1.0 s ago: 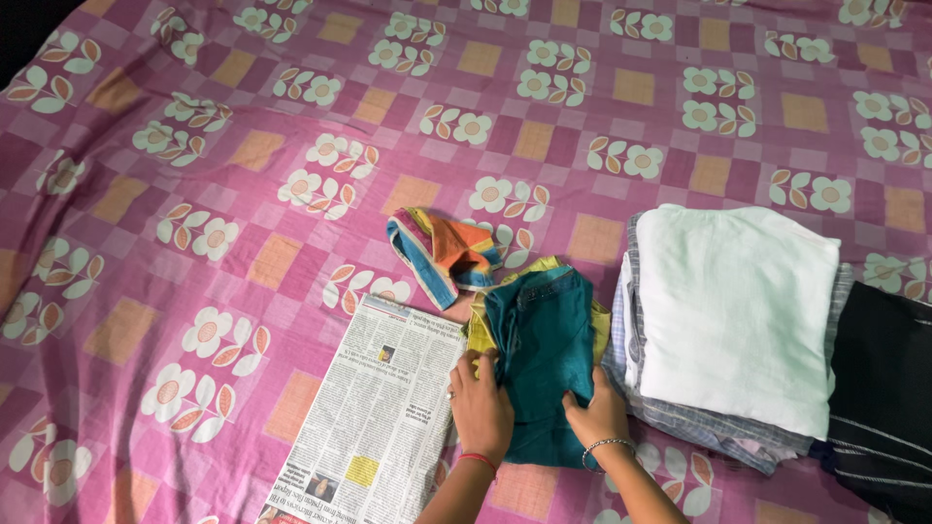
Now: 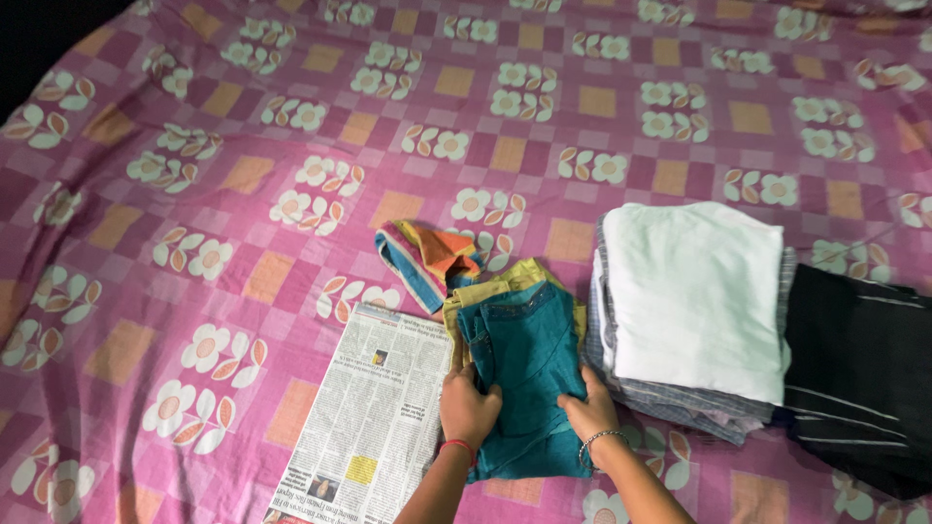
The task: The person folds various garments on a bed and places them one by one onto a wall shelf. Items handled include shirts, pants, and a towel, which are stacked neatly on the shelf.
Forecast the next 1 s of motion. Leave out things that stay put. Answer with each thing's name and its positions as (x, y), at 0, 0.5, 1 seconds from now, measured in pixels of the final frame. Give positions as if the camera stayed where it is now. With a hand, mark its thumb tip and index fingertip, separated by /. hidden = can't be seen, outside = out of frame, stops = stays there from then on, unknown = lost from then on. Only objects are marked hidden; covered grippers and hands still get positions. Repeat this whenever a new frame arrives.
folded teal garment: (527, 380) (596, 401) outside
left hand: (493, 388)/(473, 362) (579, 400)/(543, 337) outside
right hand: (561, 399)/(569, 363) (642, 418)/(646, 367) outside

